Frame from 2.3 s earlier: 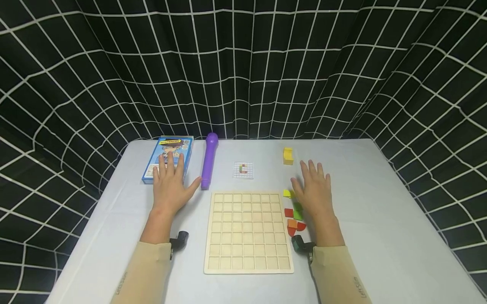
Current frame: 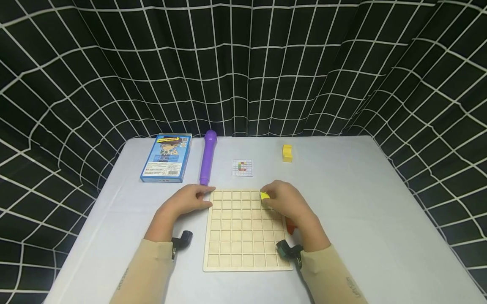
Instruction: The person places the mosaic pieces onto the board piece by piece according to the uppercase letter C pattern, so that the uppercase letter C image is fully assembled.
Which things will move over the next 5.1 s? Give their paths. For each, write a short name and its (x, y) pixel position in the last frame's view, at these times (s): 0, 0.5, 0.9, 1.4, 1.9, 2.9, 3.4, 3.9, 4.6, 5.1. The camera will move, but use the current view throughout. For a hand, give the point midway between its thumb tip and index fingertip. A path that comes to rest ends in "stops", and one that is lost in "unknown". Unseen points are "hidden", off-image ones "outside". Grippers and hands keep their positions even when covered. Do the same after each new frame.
yellow quarter-circle mosaic piece: (265, 196) (256, 204) stops
red square mosaic piece: (288, 210) (288, 210) (288, 210) (288, 206) (283, 195) (245, 204) stops
yellow quarter-circle mosaic piece: (291, 192) (291, 192) (291, 192) (291, 192) (291, 192) (291, 192) (291, 192) (290, 190) (288, 187) (254, 193)
right hand: (267, 197) (260, 206) (277, 191) (294, 210) (289, 199) (253, 206) (253, 205) (280, 188) (294, 188) (261, 193)

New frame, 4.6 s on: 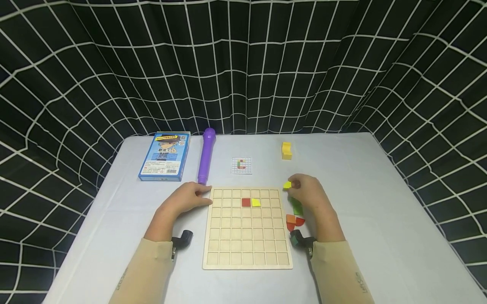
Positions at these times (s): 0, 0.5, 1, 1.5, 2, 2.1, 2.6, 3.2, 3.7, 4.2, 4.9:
yellow quarter-circle mosaic piece: (288, 185) (253, 192) (237, 202) stops
green square mosaic piece: (295, 203) (295, 203) (295, 203) (295, 203) (295, 203) (295, 203) (295, 203) (296, 195) (284, 188) (245, 209) (236, 212)
right hand: (294, 186) (260, 192) (246, 202) (244, 202) (276, 189) (285, 191) (300, 198) (301, 198) (291, 190) (251, 209) (243, 214)

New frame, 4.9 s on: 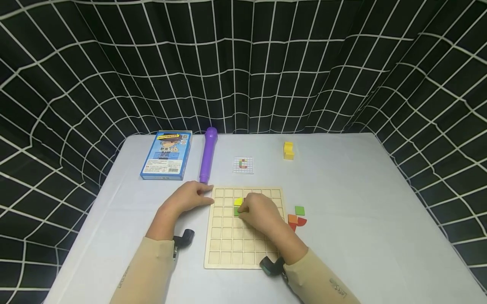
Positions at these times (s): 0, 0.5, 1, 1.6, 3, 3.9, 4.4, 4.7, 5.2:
green square mosaic piece: (300, 210) (300, 210) (300, 209) (290, 206) (241, 221) stops
red quarter-circle mosaic piece: (293, 226) (293, 226) (293, 226) (293, 226) (293, 226) (293, 226) (293, 226) (292, 226) (292, 207)
orange square mosaic piece: (292, 219) (292, 219) (292, 219) (292, 219) (292, 219) (292, 219) (292, 219) (293, 218) (300, 201)
right hand: (245, 214) (259, 203) (307, 212) (299, 210) (245, 222) (244, 222) (289, 213) (302, 224) (304, 207)

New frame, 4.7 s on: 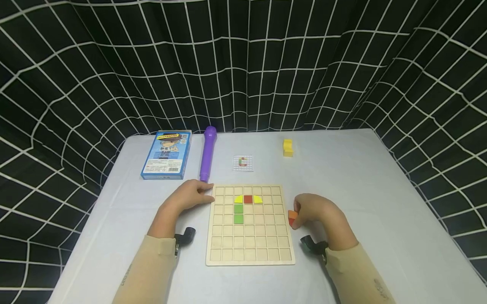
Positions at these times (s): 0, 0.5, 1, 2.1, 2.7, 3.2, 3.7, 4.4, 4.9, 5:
red quarter-circle mosaic piece: (291, 222) (292, 204) (287, 195) (238, 229) stops
orange square mosaic piece: (292, 215) (300, 198) hidden (299, 198) (299, 198) (299, 197) (273, 200) (250, 229) stops
red quarter-circle mosaic piece: (301, 218) (301, 218) (301, 218) (301, 218) (301, 218) (301, 218) (301, 218) (301, 218) (293, 219) (292, 219)
right hand: (302, 220) (304, 203) (292, 201) (244, 234) (291, 197) (305, 201) (278, 204) (256, 232) (278, 221) (290, 219)

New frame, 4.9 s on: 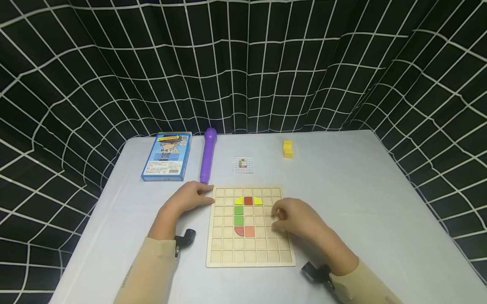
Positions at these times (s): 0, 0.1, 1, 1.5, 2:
red quarter-circle mosaic piece: (293, 220) (292, 220) (277, 221) (261, 231) (259, 230)
right hand: (278, 222) (290, 220) (282, 225) (265, 234) (265, 232)

